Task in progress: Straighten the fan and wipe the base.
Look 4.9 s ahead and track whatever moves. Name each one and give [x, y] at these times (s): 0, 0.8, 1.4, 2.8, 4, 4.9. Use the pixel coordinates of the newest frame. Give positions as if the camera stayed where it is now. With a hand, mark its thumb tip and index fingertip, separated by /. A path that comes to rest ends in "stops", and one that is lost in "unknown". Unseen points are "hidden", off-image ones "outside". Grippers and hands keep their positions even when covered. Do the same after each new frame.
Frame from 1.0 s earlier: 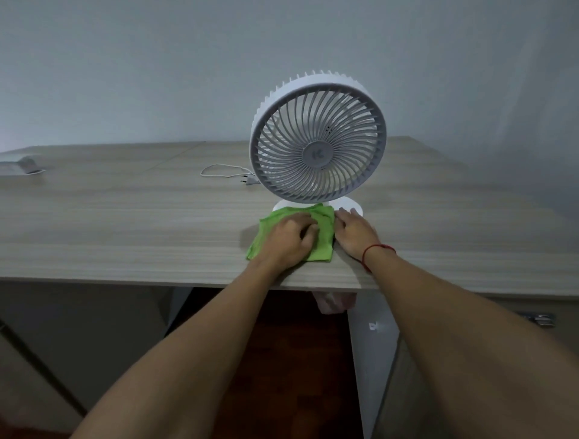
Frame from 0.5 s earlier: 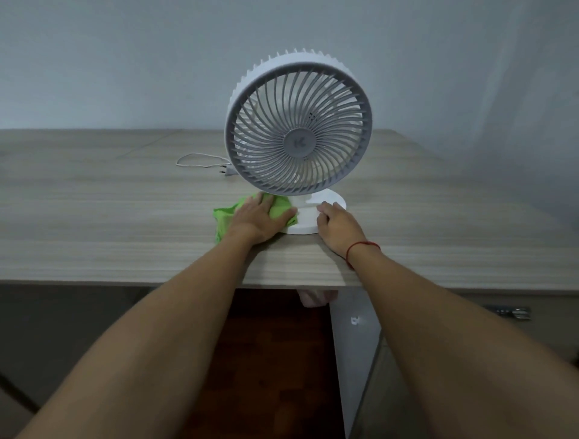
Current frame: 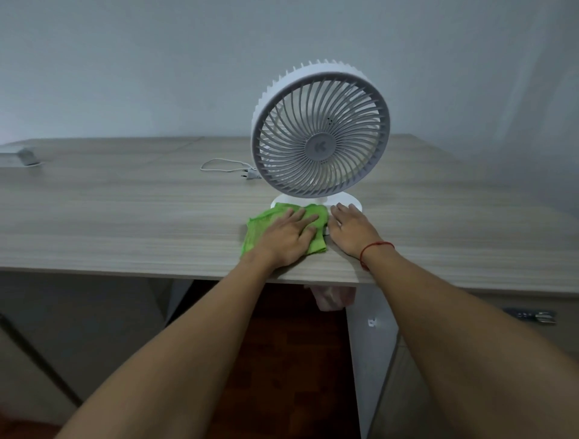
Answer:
green cleaning cloth: [284, 228] [270, 209] [295, 222] [303, 219] [309, 230] [211, 206]
left hand: [312, 227]/[316, 213] [290, 195]/[288, 194] [322, 226]/[319, 210] [327, 221]/[325, 207] [290, 229]/[266, 231] [200, 192]/[204, 197]
right hand: [332, 217]/[334, 216] [332, 216]/[330, 208] [337, 222]/[334, 223] [348, 215]/[347, 211] [320, 205]/[349, 212] [223, 205]/[220, 193]

